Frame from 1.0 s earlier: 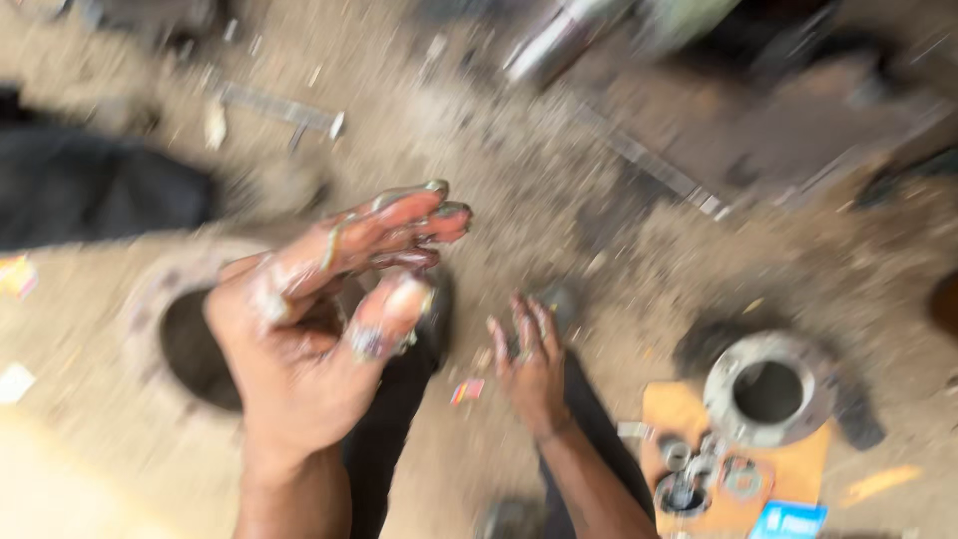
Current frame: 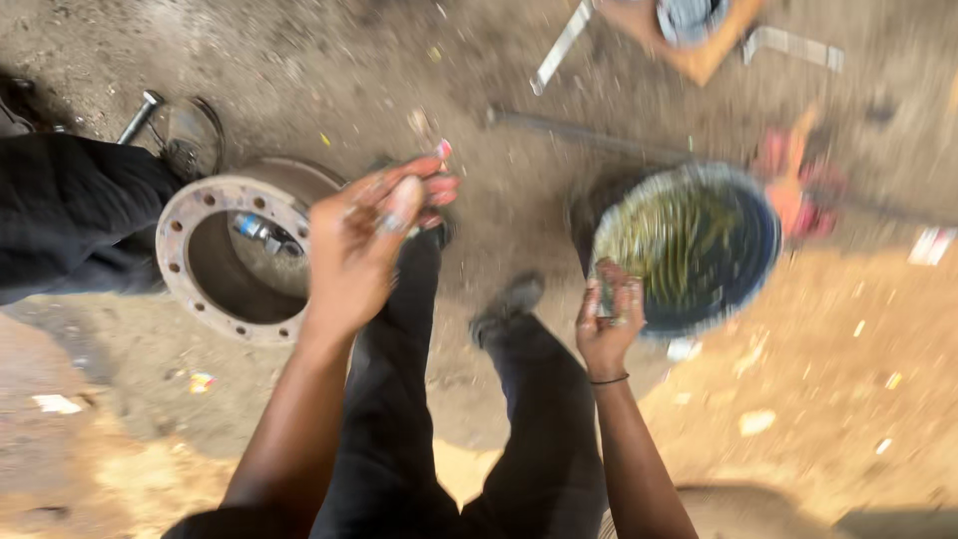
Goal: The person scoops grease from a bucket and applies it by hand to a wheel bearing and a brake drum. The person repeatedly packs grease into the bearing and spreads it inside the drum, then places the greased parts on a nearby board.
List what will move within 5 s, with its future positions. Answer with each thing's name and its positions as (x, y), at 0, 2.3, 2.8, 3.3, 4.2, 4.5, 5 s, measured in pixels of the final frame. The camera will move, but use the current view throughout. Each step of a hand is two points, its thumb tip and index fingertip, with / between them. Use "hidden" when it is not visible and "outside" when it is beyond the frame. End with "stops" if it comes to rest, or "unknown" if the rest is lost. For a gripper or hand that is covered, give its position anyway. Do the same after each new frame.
steel tapered roller wheel bearing: outside outside outside outside (566, 223) (561, 322) (582, 302)
right hand: (601, 285)/(602, 273) (600, 317)/(596, 324) (587, 331)/(588, 338) (612, 359)/(617, 361) (685, 387)/(693, 377) (710, 377)/(717, 365) (621, 264)/(618, 260)

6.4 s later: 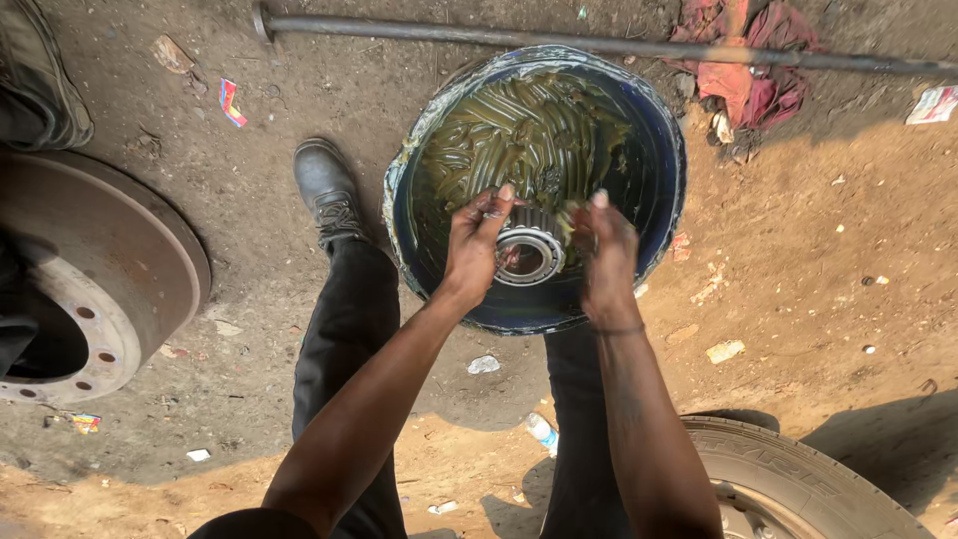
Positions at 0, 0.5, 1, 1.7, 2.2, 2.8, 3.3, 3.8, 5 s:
steel tapered roller wheel bearing: (525, 249) (521, 248) (533, 242) (520, 236) (526, 233) (546, 193) (548, 202) (514, 240) (519, 229)
left hand: (504, 193)/(519, 215) (480, 187)/(481, 182) (495, 188)/(496, 185) (482, 188)/(479, 184) (480, 180)/(490, 173) (484, 180)/(484, 176) (485, 176)/(489, 169) (457, 185)/(464, 176) (470, 190)/(478, 179)
right hand: (604, 194)/(575, 203) (544, 207)/(524, 209) (604, 180)/(542, 190) (626, 230)/(619, 251) (558, 213)/(531, 202) (565, 171)/(535, 151) (568, 167)/(550, 166) (539, 199)/(528, 193) (580, 185)/(585, 184)

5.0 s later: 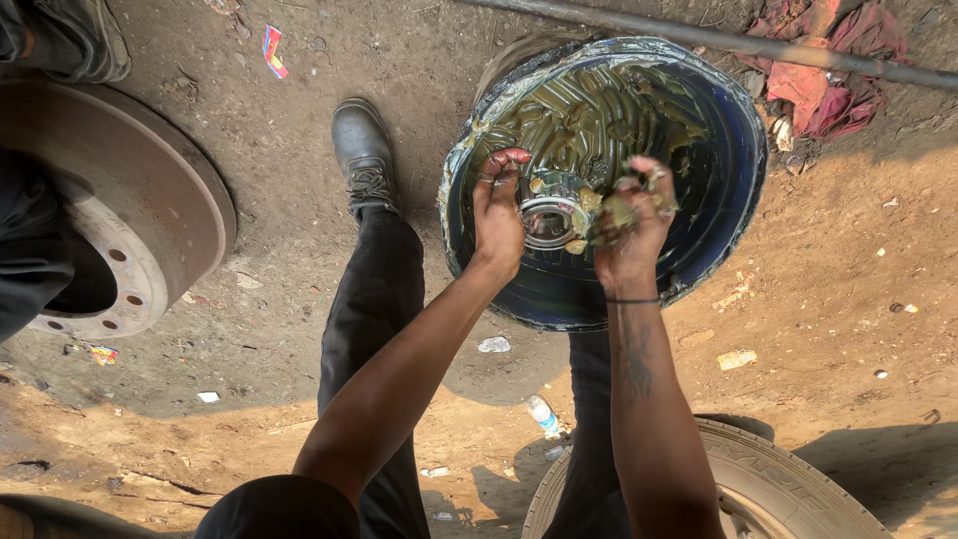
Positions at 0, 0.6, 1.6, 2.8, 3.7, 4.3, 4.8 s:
steel tapered roller wheel bearing: (552, 214) (558, 217) (554, 212) (580, 202) (566, 217) (591, 201) (588, 206)
left hand: (512, 171)/(522, 161) (519, 171)/(532, 164) (511, 172)/(521, 162) (532, 160)/(534, 140) (523, 176)/(529, 164) (548, 177)/(555, 165) (552, 174)/(555, 147)
right hand: (628, 180)/(633, 179) (607, 183)/(601, 178) (715, 193)/(642, 151) (615, 165)/(611, 162) (690, 176)/(605, 161) (635, 181)/(607, 166) (611, 150)/(598, 168)

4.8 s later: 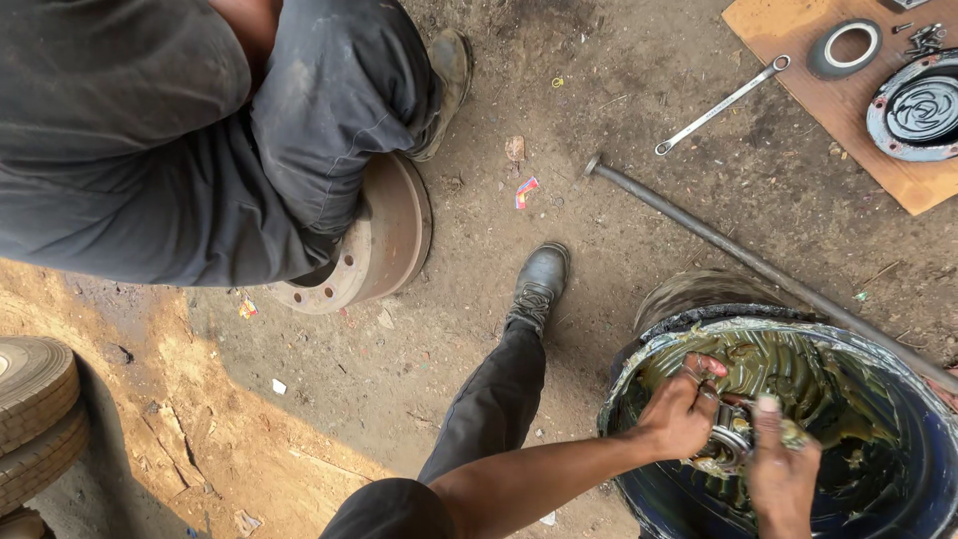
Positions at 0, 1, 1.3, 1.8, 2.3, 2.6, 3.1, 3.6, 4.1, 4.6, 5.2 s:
steel tapered roller wheel bearing: (724, 439) (701, 440) (694, 417) (700, 430) (703, 434) (700, 433) (691, 451) (700, 452) (695, 443) (702, 454) (702, 463)
left hand: (703, 392)/(715, 372) (684, 376)/(685, 377) (655, 350)/(667, 366) (670, 374)/(686, 390) (673, 377)/(688, 400) (676, 382)/(686, 401) (708, 410)/(677, 432) (706, 404)/(693, 431) (693, 391)/(693, 393) (709, 405)/(695, 430) (718, 420)/(688, 448)
right hand: (770, 404)/(745, 410) (701, 454)/(692, 454) (706, 477)/(694, 451) (782, 461)/(724, 411) (787, 460)/(742, 432) (741, 439)/(720, 415) (750, 439)/(728, 422) (839, 484)/(749, 425) outside/(800, 533) (773, 454)/(760, 449) (748, 470)/(728, 447)

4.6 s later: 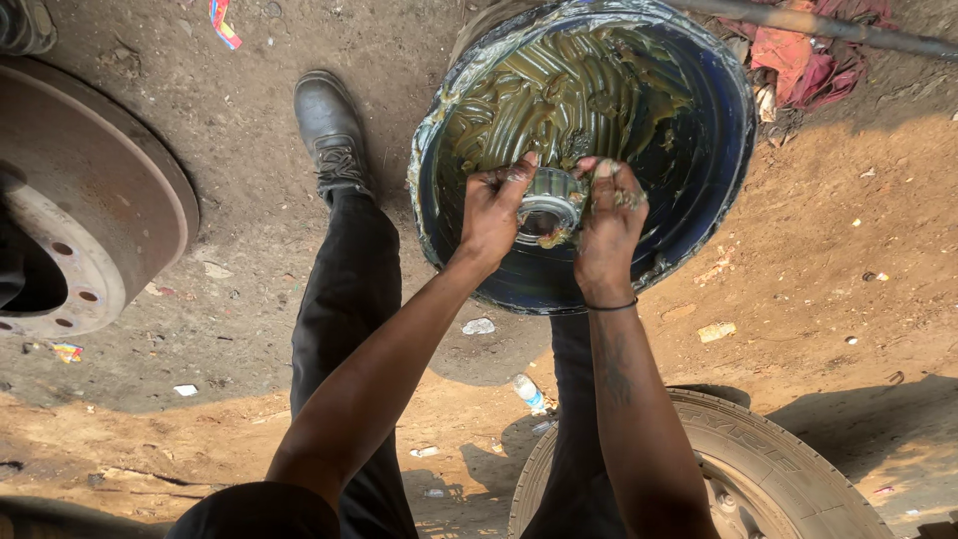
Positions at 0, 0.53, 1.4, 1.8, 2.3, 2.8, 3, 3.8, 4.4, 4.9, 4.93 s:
steel tapered roller wheel bearing: (546, 208) (550, 216) (549, 207) (542, 196) (545, 194) (529, 197) (541, 202) (538, 206) (550, 219) (538, 201) (538, 202)
left hand: (531, 158)/(533, 190) (542, 169)/(531, 211) (527, 160)/(528, 196) (523, 154)/(522, 212) (511, 162)/(517, 209) (511, 139)/(510, 186) (518, 143)/(524, 155) (523, 142)/(529, 160) (545, 162)/(529, 214) (511, 143)/(523, 182) (511, 142)/(523, 176)
right hand: (602, 170)/(591, 173) (591, 197)/(568, 187) (693, 157)/(627, 108) (549, 215)/(557, 154) (541, 197)/(540, 187) (582, 237)/(571, 223) (633, 179)/(595, 177) (576, 170)/(550, 167) (577, 198)/(553, 186) (673, 164)/(596, 153) (676, 164)/(601, 151)

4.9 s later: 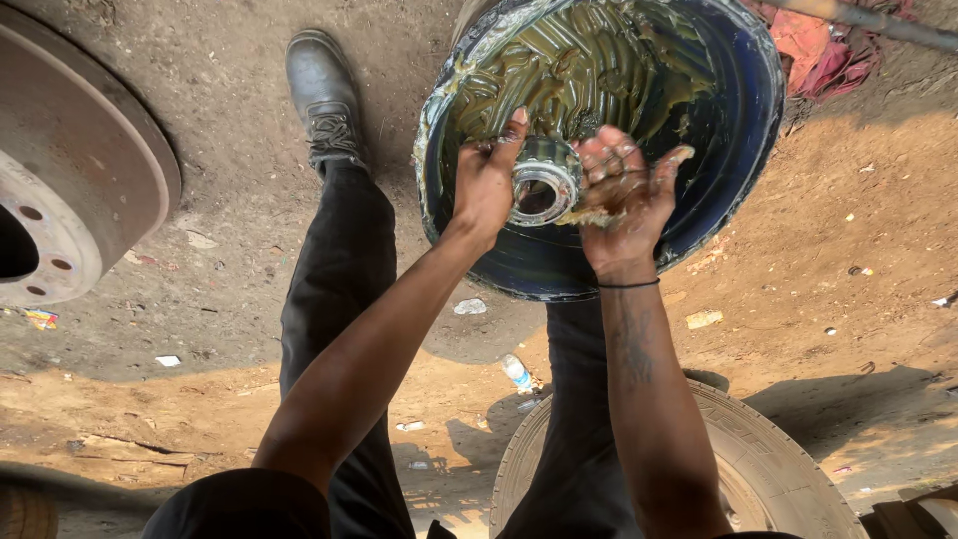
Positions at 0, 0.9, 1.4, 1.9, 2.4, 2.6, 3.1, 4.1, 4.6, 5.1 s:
steel tapered roller wheel bearing: (542, 183) (547, 197) (551, 197) (533, 183) (538, 196) (545, 199) (550, 204) (533, 170) stops
left hand: (518, 118)/(527, 155) (546, 137)/(528, 186) (547, 140)/(534, 188) (514, 120)/(507, 177) (531, 132)/(518, 183) (533, 127)/(512, 186) (543, 135)/(523, 197) (497, 128)/(495, 180) (464, 114)/(515, 126) (477, 120)/(501, 170)
right hand: (686, 149)/(609, 132) (587, 140)/(561, 153) (642, 160)/(591, 152) (687, 225)/(634, 164) (568, 149)/(561, 178) (585, 163)/(566, 158) (577, 155)/(549, 158) (531, 178)/(526, 159) (632, 144)/(603, 150) (641, 182)/(554, 164)

